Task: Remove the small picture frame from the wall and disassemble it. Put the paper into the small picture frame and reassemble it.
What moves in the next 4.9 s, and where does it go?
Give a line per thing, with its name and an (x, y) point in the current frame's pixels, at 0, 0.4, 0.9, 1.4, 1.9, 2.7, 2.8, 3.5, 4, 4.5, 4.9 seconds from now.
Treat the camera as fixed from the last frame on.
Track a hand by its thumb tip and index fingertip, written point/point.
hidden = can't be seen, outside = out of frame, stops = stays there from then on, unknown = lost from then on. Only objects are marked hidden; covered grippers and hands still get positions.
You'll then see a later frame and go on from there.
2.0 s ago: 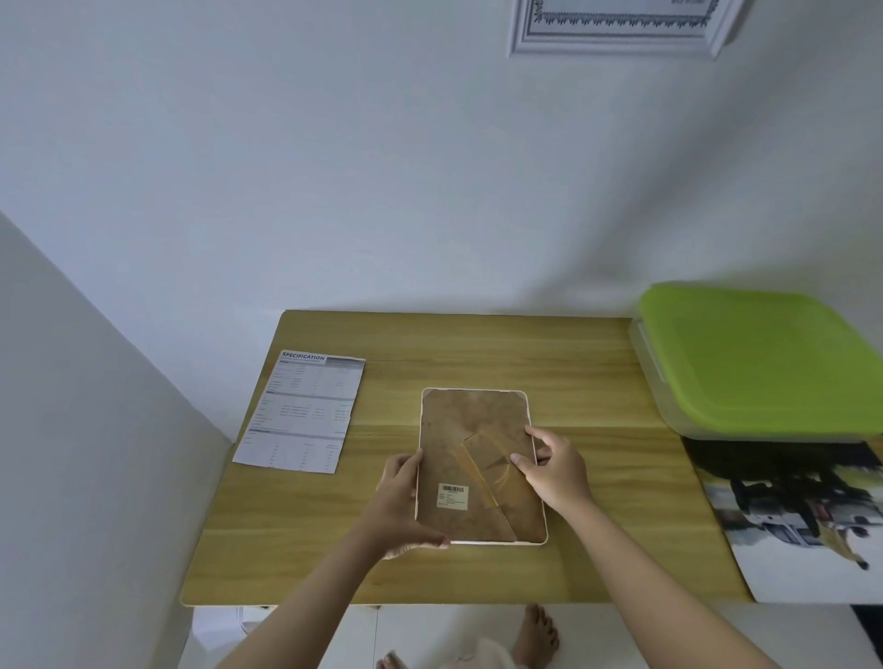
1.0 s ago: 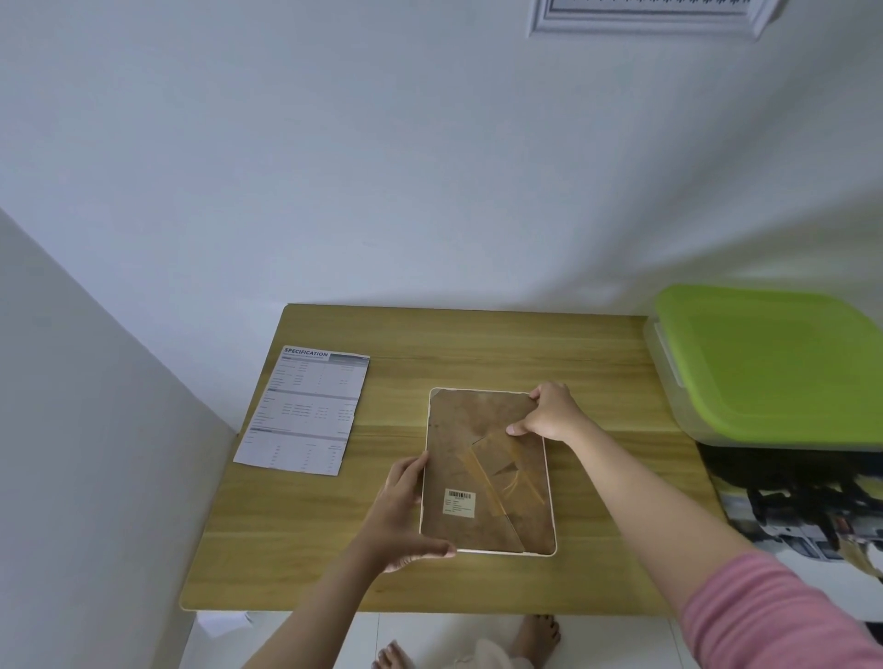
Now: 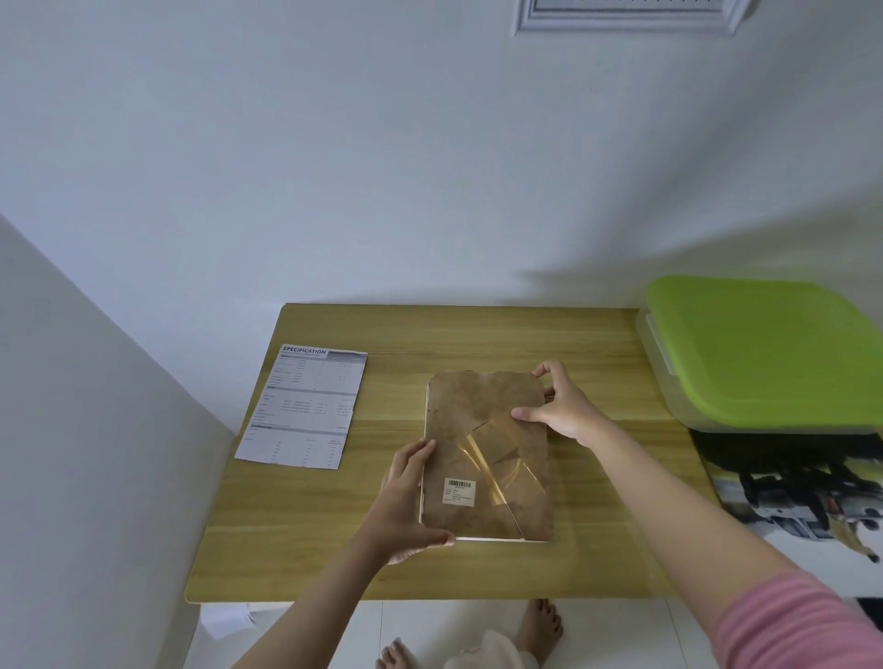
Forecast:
brown frame backing board: (487, 454) (486, 454) (465, 447) (437, 409) (568, 413) (586, 421) (582, 421) (583, 406) stops
small white picture frame: (484, 465) (483, 464) (425, 433) (425, 433) (425, 433) (425, 433) (425, 433) (427, 437) (427, 437) (427, 441) (432, 434)
printed sheet with gray tables: hidden hidden hidden (447, 459) (447, 459) (447, 459) (447, 459) (436, 421) (426, 420) (423, 410) (456, 402)
left hand: (460, 545)/(435, 441) (458, 543)/(435, 442) (435, 534)/(413, 437) (407, 495)/(385, 399) (554, 487)/(517, 411) (567, 473)/(537, 422) (558, 459)/(531, 417) (415, 487)/(371, 433) (413, 486)/(375, 434) (412, 477)/(378, 436) (409, 444)/(401, 413)
right hand: (512, 412)/(533, 379) (521, 418)/(539, 390) (503, 493)/(522, 451) (476, 448)/(496, 410) (613, 448)/(625, 415) (619, 438)/(632, 404) (607, 424)/(616, 392) (458, 393)/(469, 370) (449, 400)/(461, 371) (455, 382)/(454, 351) (490, 376)/(492, 346)

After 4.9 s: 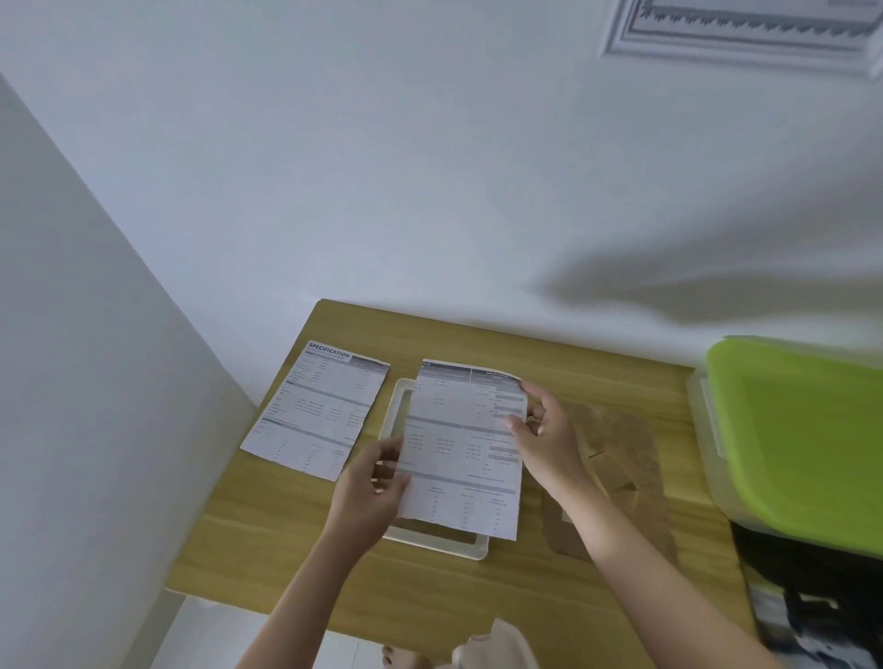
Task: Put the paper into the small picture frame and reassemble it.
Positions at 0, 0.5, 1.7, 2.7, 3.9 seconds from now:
printed sheet with gray tables: (462, 448) (662, 576) (811, 634) stops
left hand: (409, 475)/(407, 439) (600, 609)/(600, 565) outside/(767, 632) (503, 512)/(494, 488) (277, 439)/(262, 413)
right hand: (509, 417)/(518, 385) (689, 532)/(700, 506) (854, 613)/(861, 576) (602, 483)/(609, 461) (354, 395)/(381, 362)

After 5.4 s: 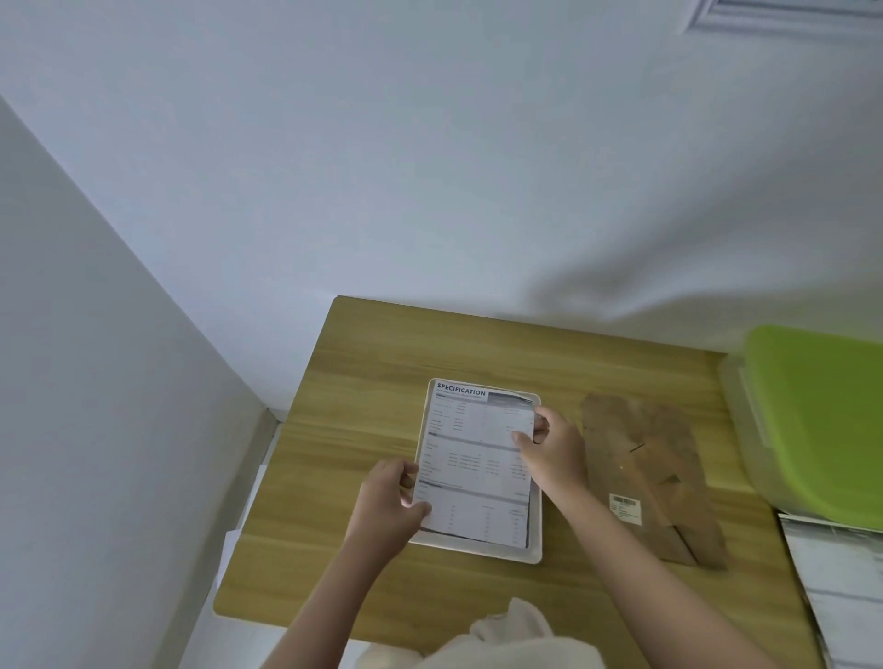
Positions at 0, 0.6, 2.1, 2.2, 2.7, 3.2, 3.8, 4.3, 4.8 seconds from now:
brown frame backing board: (651, 477) (651, 477) (656, 483) (656, 483) (528, 473) (478, 466) stops
specification sheet with truck photo: (476, 462) (477, 468) (422, 446) (422, 446) (422, 446) hidden hidden hidden hidden
left hand: (425, 504)/(422, 474) (428, 512)/(420, 466) (636, 551)/(603, 505) (635, 553)/(603, 504) (490, 550)/(468, 499) (429, 526)/(417, 486) (420, 517)/(420, 489) (415, 521)/(421, 471) (413, 520)/(423, 469)
right hand: (516, 433)/(528, 410) (517, 441)/(534, 410) (704, 549)/(714, 506) (705, 550)/(717, 508) (571, 539)/(590, 494) (515, 529)/(535, 490) (510, 534)/(538, 491) (507, 536)/(540, 466) (504, 477)/(536, 395)

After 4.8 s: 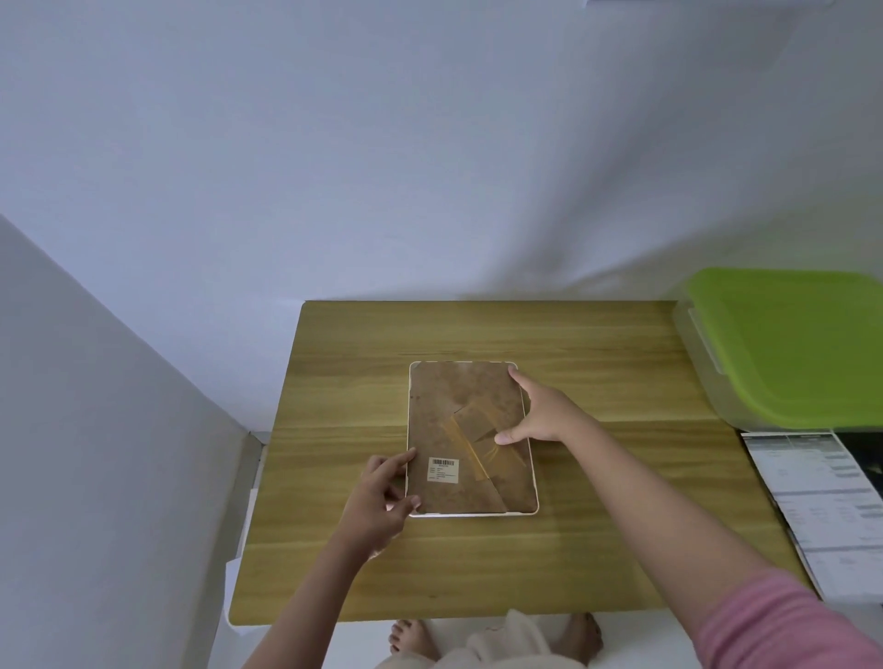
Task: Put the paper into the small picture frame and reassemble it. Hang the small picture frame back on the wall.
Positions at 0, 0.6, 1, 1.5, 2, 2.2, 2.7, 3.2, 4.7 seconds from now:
brown frame backing board: (470, 437) (470, 437) (474, 437) (487, 367) hidden hidden hidden hidden hidden
small white picture frame: (470, 439) (470, 439) (474, 440) (474, 359) (494, 347) (522, 315) (635, 288) (838, 206) outside
specification sheet with truck photo: hidden hidden hidden hidden (488, 329) (514, 303) (617, 285) (806, 205) outside
left hand: (415, 500)/(416, 450) (417, 503)/(416, 448) (418, 496)/(415, 445) (456, 443)/(454, 392) (500, 446)/(518, 394) (521, 429)/(542, 380) (528, 315)/(550, 262) (740, 258)/(742, 197) outside
right hand: (494, 443)/(512, 364) (492, 443)/(510, 375) (497, 439)/(521, 396) (472, 351)/(514, 277) (532, 329)/(575, 268) (575, 326)/(627, 264) (723, 293)/(772, 220) outside unknown

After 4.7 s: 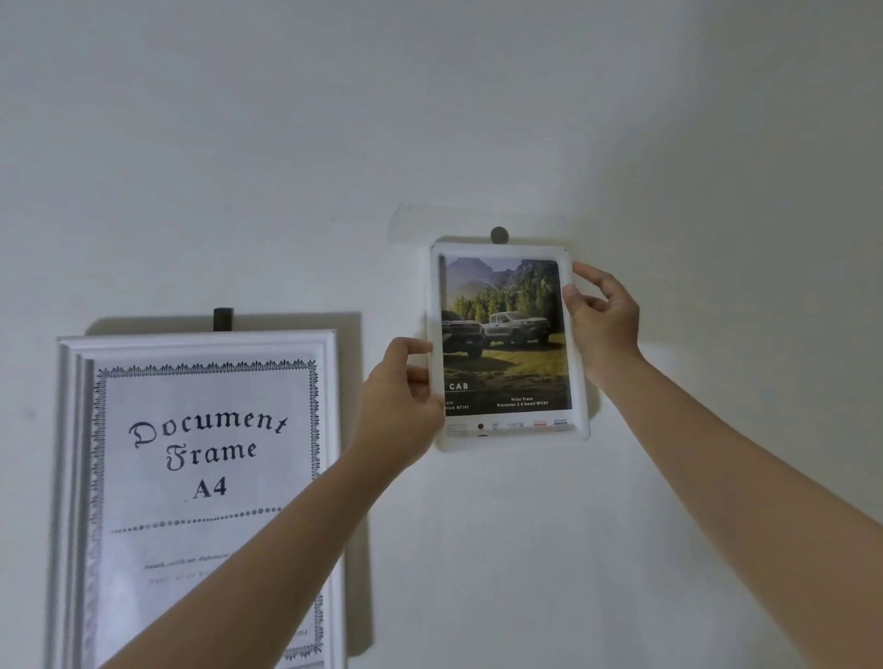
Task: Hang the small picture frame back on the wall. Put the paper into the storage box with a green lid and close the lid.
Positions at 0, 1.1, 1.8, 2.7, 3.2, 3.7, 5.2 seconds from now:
left hand: (438, 395)/(434, 352) (472, 549)/(428, 482) outside outside unknown
right hand: (570, 285)/(573, 263) (588, 437)/(603, 403) outside outside outside outside unknown

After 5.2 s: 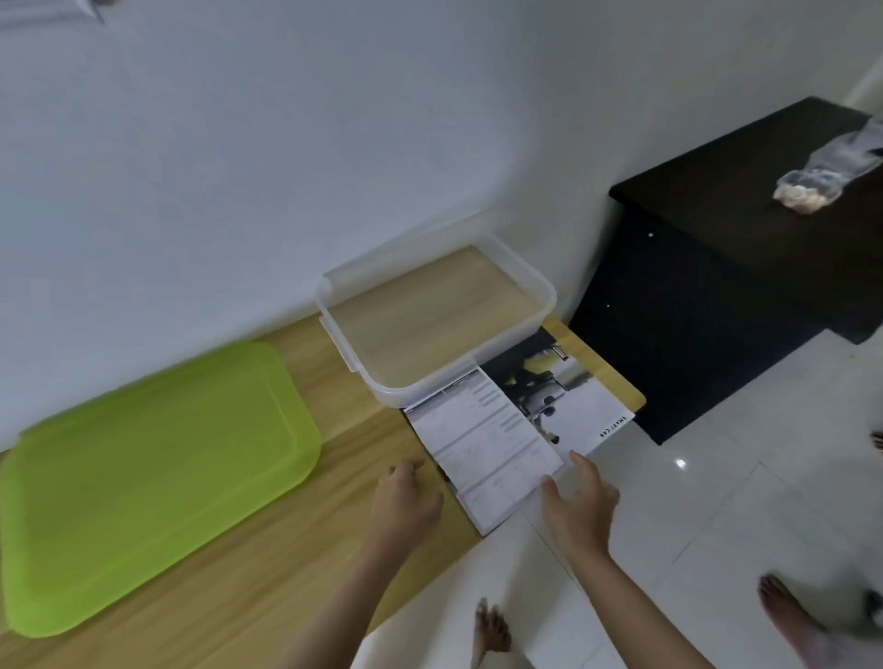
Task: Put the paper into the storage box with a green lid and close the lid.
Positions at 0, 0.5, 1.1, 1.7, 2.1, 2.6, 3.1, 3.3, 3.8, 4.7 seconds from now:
printed sheet with gray tables: (483, 446) (495, 442) (537, 449) (496, 356) (408, 320) (406, 327) (400, 335) stops
green storage box lid: (155, 483) (155, 483) (155, 483) (155, 483) (155, 483) (155, 483) (155, 483) (155, 483) (155, 483) (194, 436)
car brochure: (538, 407) (550, 403) (586, 415) (549, 322) (458, 296) (450, 306) (453, 314) stops
left hand: (439, 489)/(422, 461) (461, 468)/(448, 446) (504, 470)/(471, 435) (456, 378)/(430, 340) (371, 333)/(351, 304) (367, 332)/(347, 311) (379, 320)/(353, 302) (340, 350)/(318, 335) (98, 502)/(64, 493) (52, 519)/(7, 499)
right hand: (543, 479)/(566, 454) (546, 475)/(567, 450) (593, 479)/(645, 445) (553, 388)/(616, 353) (447, 337)/(505, 309) (441, 341)/(487, 319) (424, 332)/(456, 303) (387, 338)/(409, 304) (251, 418)/(276, 379) (238, 407)/(287, 340)

